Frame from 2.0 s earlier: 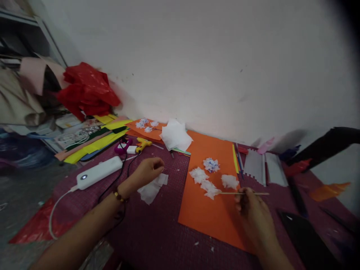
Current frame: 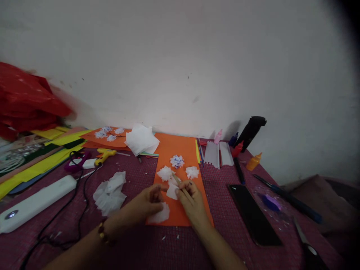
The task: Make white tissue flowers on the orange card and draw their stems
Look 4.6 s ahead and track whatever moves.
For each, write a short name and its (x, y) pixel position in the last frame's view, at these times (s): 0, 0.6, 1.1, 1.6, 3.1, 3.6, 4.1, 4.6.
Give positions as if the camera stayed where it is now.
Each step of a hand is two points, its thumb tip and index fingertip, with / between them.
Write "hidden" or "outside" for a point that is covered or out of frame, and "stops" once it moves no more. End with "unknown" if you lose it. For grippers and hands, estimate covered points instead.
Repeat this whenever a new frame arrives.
wooden craft stick: (179, 183) (201, 162) (182, 159) (180, 159) (185, 162) (179, 175) (179, 189) (183, 188)
white tissue piece: (161, 213) (175, 211) hidden hidden hidden (161, 184) (165, 177) (167, 180)
left hand: (161, 205)/(166, 191) (174, 207)/(174, 213) unknown
right hand: (179, 190)/(182, 190) (197, 164)/(194, 165) (181, 156)/(182, 160) (178, 158)/(178, 162) (184, 158)/(185, 162) (179, 176)/(176, 177) (180, 195)/(171, 190) (183, 191)/(177, 187)

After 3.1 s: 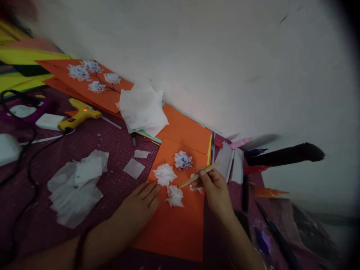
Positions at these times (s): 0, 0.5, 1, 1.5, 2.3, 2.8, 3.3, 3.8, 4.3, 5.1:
wooden craft stick: (197, 176) (189, 208) (179, 219) (186, 220) (199, 214) (175, 195) (186, 198) (199, 201) (215, 204) (212, 218)
white tissue piece: hidden (155, 200) (163, 187) (163, 188) (173, 197) (170, 195) hidden hidden hidden hidden
left hand: (154, 202)/(158, 199) (150, 197)/(152, 202) (164, 188)/(162, 186) (159, 187)/(162, 189) (164, 199)/(170, 199) (162, 195)/(167, 195) (158, 180)/(158, 180) (158, 183)/(157, 180) (159, 182)/(156, 181) (104, 188)/(110, 187)
right hand: (199, 172)/(197, 175) (188, 209)/(182, 208) (177, 224)/(168, 218) (184, 223)/(177, 215) (199, 216)/(193, 210) (175, 198)/(172, 197) (158, 182)/(162, 177) (157, 186)/(161, 185) (219, 202)/(214, 199) (214, 218)/(210, 213)

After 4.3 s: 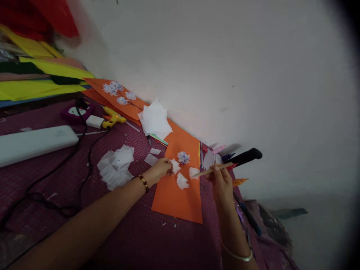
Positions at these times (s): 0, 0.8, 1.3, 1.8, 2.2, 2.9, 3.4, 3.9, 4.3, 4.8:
wooden craft stick: (211, 170) (208, 189) (214, 188) (210, 188) (207, 188) (207, 187) (208, 188) (207, 189) (206, 188) (203, 187)
white tissue square: (151, 160) (151, 160) (163, 152) (174, 168) (182, 179) (178, 179) (178, 179) hidden hidden hidden
left hand: (172, 168)/(172, 166) (141, 166)/(143, 167) (167, 153)/(165, 156) (182, 171)/(177, 165) (176, 188)/(183, 186) (174, 185)/(178, 182) (174, 189)/(181, 189) (174, 189)/(179, 189) (175, 200)/(179, 201) (178, 208)/(181, 210)
right hand: (214, 167)/(210, 169) (210, 187)/(206, 187) (217, 187)/(212, 186) (211, 187)/(206, 187) (208, 187)/(203, 187) (207, 187)/(201, 188) (210, 186)/(203, 186) (208, 187)/(203, 188) (206, 187)/(200, 189) (203, 184)/(196, 187)

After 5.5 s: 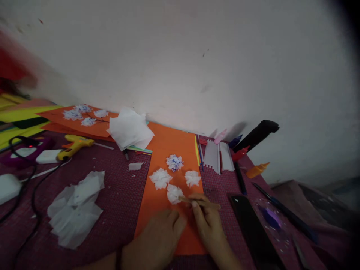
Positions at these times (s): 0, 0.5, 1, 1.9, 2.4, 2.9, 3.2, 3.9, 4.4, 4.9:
wooden craft stick: (200, 202) (208, 205) (193, 181) (195, 182) (194, 185) (204, 171) (188, 172) (174, 168) (174, 171) (173, 173)
left hand: (169, 229)/(181, 223) (164, 214)/(177, 202) (164, 220)/(177, 208) (160, 197)/(170, 192) (168, 182)/(171, 188) (170, 189)/(176, 188) (169, 191)/(173, 193) (199, 254)/(191, 256) (196, 247)/(189, 249) (173, 197)/(176, 196)
right hand: (194, 202)/(186, 204) (206, 204)/(199, 205) (192, 181)/(188, 186) (193, 182)/(189, 187) (193, 185)/(189, 190) (204, 171)/(199, 173) (187, 171)/(185, 179) (172, 166)/(176, 173) (172, 171)/(176, 178) (171, 171)/(175, 176)

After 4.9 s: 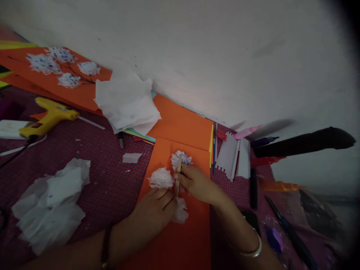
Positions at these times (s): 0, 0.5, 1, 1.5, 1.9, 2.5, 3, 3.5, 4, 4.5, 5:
wooden craft stick: (178, 177) (195, 166) (223, 204) (231, 229) (274, 269) (240, 233) (205, 199) (202, 198) (186, 183) (179, 182) (180, 185)
left hand: (173, 206)/(176, 204) (171, 207)/(175, 206) (163, 195)/(177, 192) (147, 190)/(158, 182) (150, 230)/(156, 218) (168, 206)/(166, 210) (163, 213)/(167, 214) (163, 211)/(166, 214) (160, 201)/(163, 203) (162, 213)/(174, 212) (163, 207)/(174, 202)
right hand: (176, 175)/(179, 182) (193, 161)/(194, 168) (225, 202)/(219, 200) (239, 232)/(230, 224) outside/(264, 256) (245, 232)/(238, 225) (203, 198)/(200, 198) (200, 198)/(197, 198) (185, 177)/(186, 186) (179, 176)/(178, 185) (180, 178)/(178, 186)

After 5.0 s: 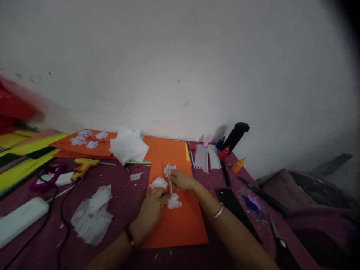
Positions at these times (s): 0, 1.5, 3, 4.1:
wooden craft stick: (170, 181) (195, 199) (199, 199) (197, 196)
small white tissue strip: (136, 176) (136, 177) (150, 190) (160, 201)
left hand: (163, 201)/(171, 197) (135, 176)/(133, 177) (154, 197)/(151, 199) (158, 199)/(155, 202)
right hand: (169, 177)/(169, 183) (195, 196)/(194, 198) (199, 190)/(190, 198) (192, 194)/(190, 199)

